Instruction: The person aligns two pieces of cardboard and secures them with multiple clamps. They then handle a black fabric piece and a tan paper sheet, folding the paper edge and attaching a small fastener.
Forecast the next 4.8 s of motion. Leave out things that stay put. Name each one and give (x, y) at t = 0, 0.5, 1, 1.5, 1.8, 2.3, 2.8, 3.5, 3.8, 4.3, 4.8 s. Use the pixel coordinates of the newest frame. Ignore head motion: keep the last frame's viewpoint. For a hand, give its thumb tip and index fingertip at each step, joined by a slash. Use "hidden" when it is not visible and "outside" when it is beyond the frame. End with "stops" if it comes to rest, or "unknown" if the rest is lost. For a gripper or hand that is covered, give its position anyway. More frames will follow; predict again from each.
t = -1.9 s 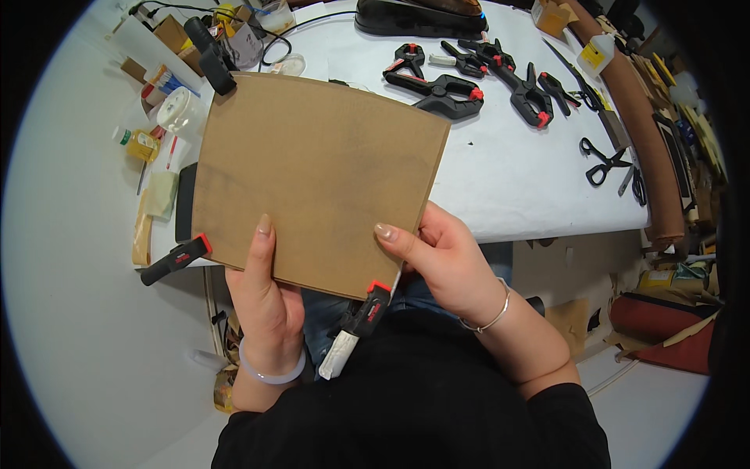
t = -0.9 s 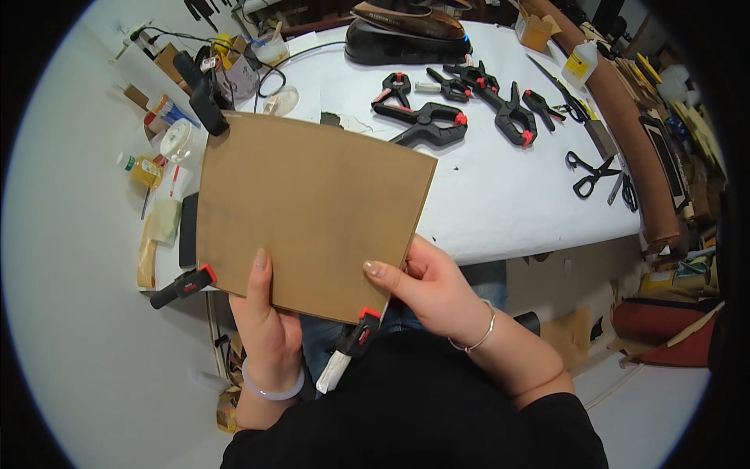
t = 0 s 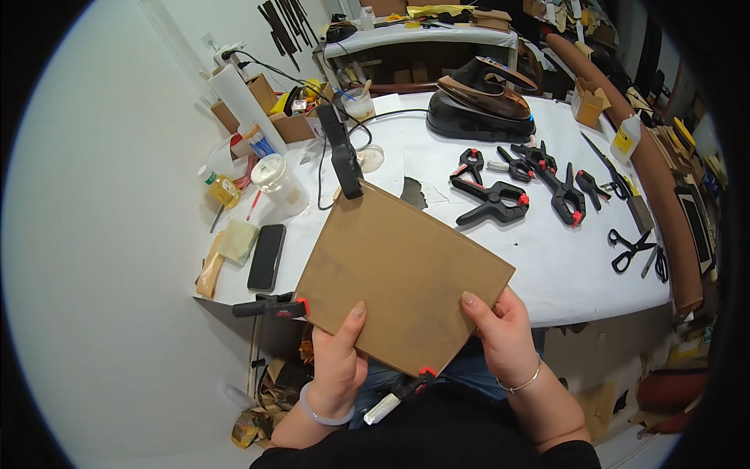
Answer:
stacked brown cardboard pieces: (401, 277) (410, 266) (410, 267) (418, 283) (413, 289) (410, 286) (407, 283) (389, 290) (395, 289) (403, 291) (427, 274)
black spring clamp: (342, 155) (376, 144) (383, 145) (396, 196) (412, 208) (404, 220) (406, 213) (385, 177) (374, 176) (397, 173) (418, 156)
black spring clamp with red tips: (273, 307) (281, 280) (280, 277) (309, 257) (324, 247) (328, 245) (329, 236) (273, 275) (280, 286) (283, 291) (311, 270)
spring clamp with white-taped handle: (402, 393) (397, 383) (397, 383) (385, 366) (360, 360) (362, 356) (363, 352) (355, 393) (376, 398) (382, 399) (407, 384)
left hand: (357, 306)/(348, 279) (382, 310)/(380, 286) (389, 305)/(386, 281) (355, 288)/(389, 275) (302, 292)/(340, 281) (368, 458)/outside (357, 375)/(344, 322) (353, 304)/(353, 272) (357, 301)/(356, 274) (370, 306)/(366, 280) (246, 290)/(303, 254)
right hand: (468, 297)/(459, 280) (477, 286)/(468, 272) (484, 287)/(475, 270) (472, 292)/(462, 280) (453, 314)/(444, 302) (450, 316)/(441, 308) (450, 313)/(437, 309) (453, 329)/(441, 315) (445, 333)/(440, 313) (449, 335)/(443, 316) (469, 313)/(463, 297)

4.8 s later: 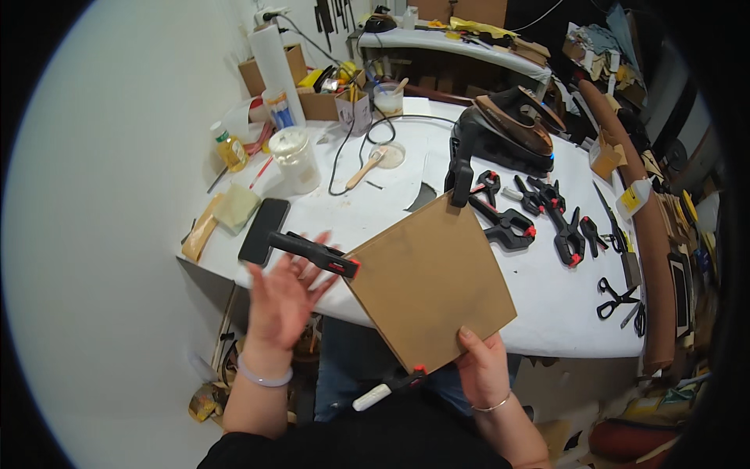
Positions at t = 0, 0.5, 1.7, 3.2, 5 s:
stacked brown cardboard pieces: (431, 283) (444, 273) (446, 277) (428, 281) (375, 295)
black spring clamp: (461, 168) (469, 154) (399, 155) (348, 185) (270, 238)
spring clamp with white-taped handle: (391, 387) (410, 378) (465, 385) (469, 374) (439, 364)
left hand: (251, 263)/(313, 236) (273, 219)/(301, 222) (397, 284)/(401, 250) (382, 288)/(384, 267) (337, 317)/(338, 297)
right hand: (466, 328)/(461, 312) (484, 318)/(480, 297) (512, 303)/(505, 283) (472, 313)/(471, 293) (501, 199)/(510, 181)

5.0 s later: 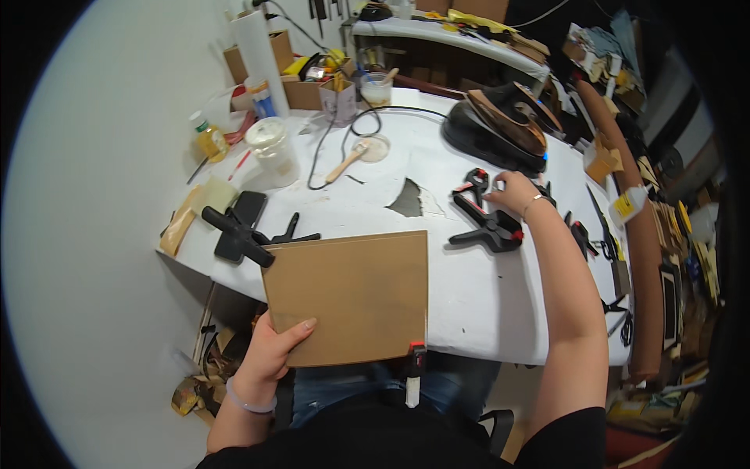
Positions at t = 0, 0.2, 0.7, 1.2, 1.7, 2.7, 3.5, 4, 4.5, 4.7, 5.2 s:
stacked brown cardboard pieces: (349, 298) (346, 294) (353, 297) (354, 309) (347, 309) (337, 382) (364, 395) (383, 351) (409, 332) (425, 316) (380, 278)
black spring clamp: (241, 238) (243, 236) (265, 239) (239, 244) (229, 248) (146, 392) (161, 460) (224, 377) (281, 341) (288, 297) (296, 225)
spring clamp with white-taped handle: (415, 372) (414, 368) (427, 371) (420, 394) (416, 392) (415, 339) (453, 310) (421, 299) (419, 289) (429, 314) (489, 352)
spring clamp with white-taped handle: (504, 185) (505, 184) (510, 181) (460, 222) (433, 233) (528, 353) (550, 431) outside (530, 461) (556, 418) (424, 255)
left hand: (310, 321)/(312, 300) (307, 316)/(308, 296) (316, 310)/(324, 300) (307, 332)/(311, 306) (302, 336)/(304, 309) (301, 385)/(297, 363) (270, 409)/(288, 362) (297, 382)/(344, 329) (319, 346)/(361, 313) (344, 331)/(359, 297) (317, 264)/(338, 265)
right hand: (488, 197)/(499, 178) (497, 182)/(510, 163) (528, 147)/(539, 143) (511, 163)/(494, 171) (480, 163)/(468, 173) (450, 376)/(459, 339) (467, 420)/(456, 399) (516, 359)/(512, 338) (525, 335)/(530, 317) (533, 326)/(541, 302) (467, 270)/(453, 273)

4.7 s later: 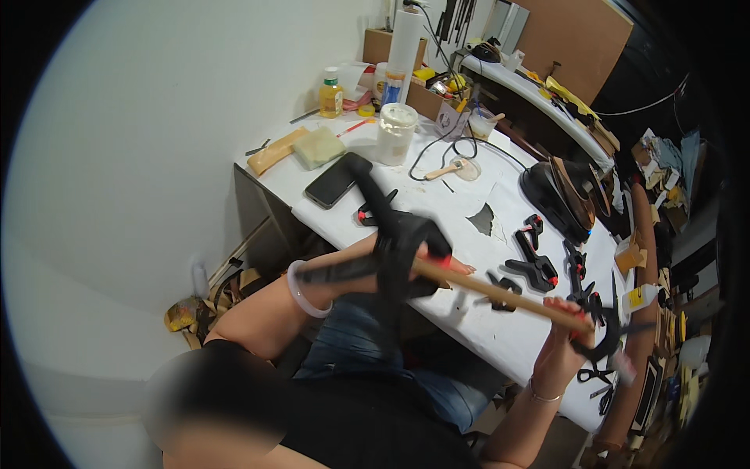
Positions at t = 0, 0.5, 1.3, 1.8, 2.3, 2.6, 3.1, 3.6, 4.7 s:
stacked brown cardboard pieces: (498, 294) (459, 263) (499, 254) (497, 258) (517, 273) (527, 257) (531, 249) (527, 263) (464, 268)
black spring clamp: (393, 244) (411, 195) (424, 190) (444, 172) (424, 185) (405, 196) (403, 187) (403, 203) (432, 168)
spring clamp with white-taped handle: (502, 293) (521, 347) (587, 315) (564, 358) (601, 334) (604, 288) (599, 282) (604, 292) (466, 378)
spring clamp with white-taped handle: (605, 337) (520, 244) (531, 239) (566, 236) (551, 225) (532, 195) (524, 194) (536, 197) (559, 223)
left hand: (436, 285)/(451, 265) (420, 230)/(427, 241) (446, 209)/(474, 228) (440, 220)/(466, 237) (510, 265)/(523, 270) (564, 291)/(562, 278) (581, 279)/(571, 262) (557, 303)/(557, 284) (386, 245)/(405, 224)
right hand: (564, 327)/(573, 312) (522, 280)/(509, 281) (560, 265)/(545, 265) (562, 278)/(545, 277) (572, 268)/(553, 257) (558, 227)/(545, 224) (556, 226)/(533, 211) (569, 244)/(550, 227) (527, 297)/(510, 277)

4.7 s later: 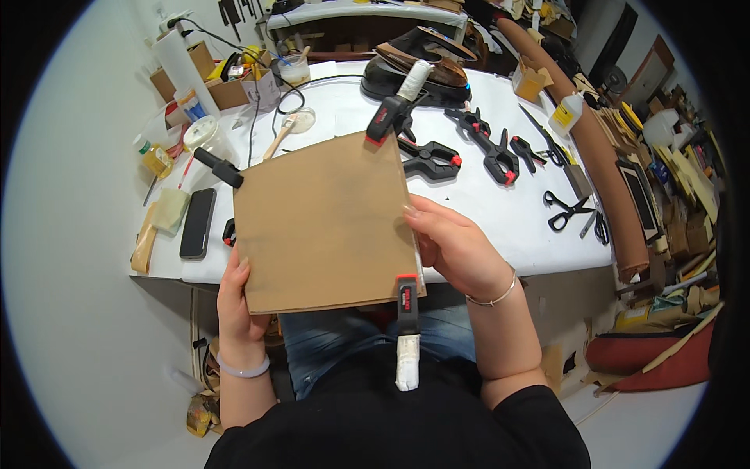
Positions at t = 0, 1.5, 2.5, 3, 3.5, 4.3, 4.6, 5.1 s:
stacked brown cardboard pieces: (325, 226) (420, 175) (408, 185) (400, 190) (369, 177) (327, 220) (331, 221) (332, 216)
black spring clamp: (220, 169) (350, 81) (319, 88) (300, 99) (296, 78) (222, 137) (224, 138) (236, 138)
black spring clamp with red tips: (230, 233) (291, 216) (292, 264) (297, 264) (243, 221) (227, 291) (227, 300) (233, 302)
spring clamp with white-taped handle: (408, 328) (491, 283) (481, 295) (472, 297) (419, 291) (391, 319) (398, 317) (403, 315)
spring clamp with white-taped handle: (396, 106) (507, 121) (510, 110) (507, 111) (476, 126) (432, 136) (439, 137) (440, 138)
left hand: (244, 260)/(255, 225) (300, 241)/(274, 215) (286, 282)/(279, 263) (300, 278)/(278, 273) (266, 277)/(288, 237) (311, 266)/(302, 237) (325, 272)/(313, 243) (335, 271)/(329, 244)
right hand: (406, 210)/(380, 199) (495, 200)/(479, 178) (489, 208)/(477, 181) (481, 216)/(470, 188) (438, 211)/(425, 187) (388, 242)/(377, 215) (391, 245)/(387, 215) (398, 241)/(394, 215)

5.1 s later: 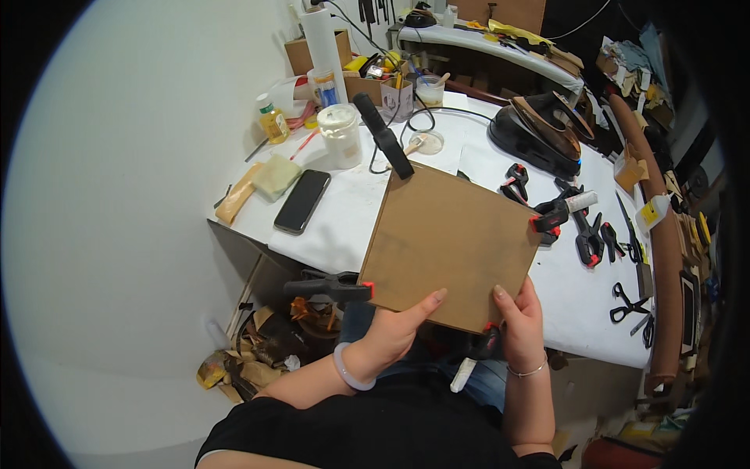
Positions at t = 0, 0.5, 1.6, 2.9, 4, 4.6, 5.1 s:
stacked brown cardboard pieces: (450, 245) (450, 258) (446, 261) (452, 269) (374, 242) (373, 235) (401, 235)
black spring clamp: (386, 140) (371, 145) (405, 167) (399, 150) (333, 154) (331, 147) (369, 129)
black spring clamp with red tips: (332, 288) (331, 294) (344, 270) (344, 287) (273, 252) (274, 240) (290, 228)
spring clamp with white-taped handle: (478, 353) (473, 360) (458, 364) (465, 371) (389, 336) (376, 335) (397, 345)
spring clamp with white-taped handle: (561, 211) (569, 225) (543, 219) (560, 246) (464, 210) (467, 195) (513, 219)
large black spring clamp with red tips: (546, 231) (546, 231) (546, 231) (546, 231) (529, 226) (525, 261) (477, 295)
left hand: (437, 295)/(439, 269) (431, 304)/(429, 273) (417, 282)/(421, 266) (419, 301)/(415, 268) (346, 262)/(344, 242) (337, 250)/(340, 234) (363, 254)/(364, 230)
right hand: (498, 288)/(499, 263) (500, 284)/(497, 266) (494, 281)/(486, 267) (515, 273)/(503, 265) (535, 241)/(550, 241) (526, 290)/(537, 266) (480, 327)/(496, 310)

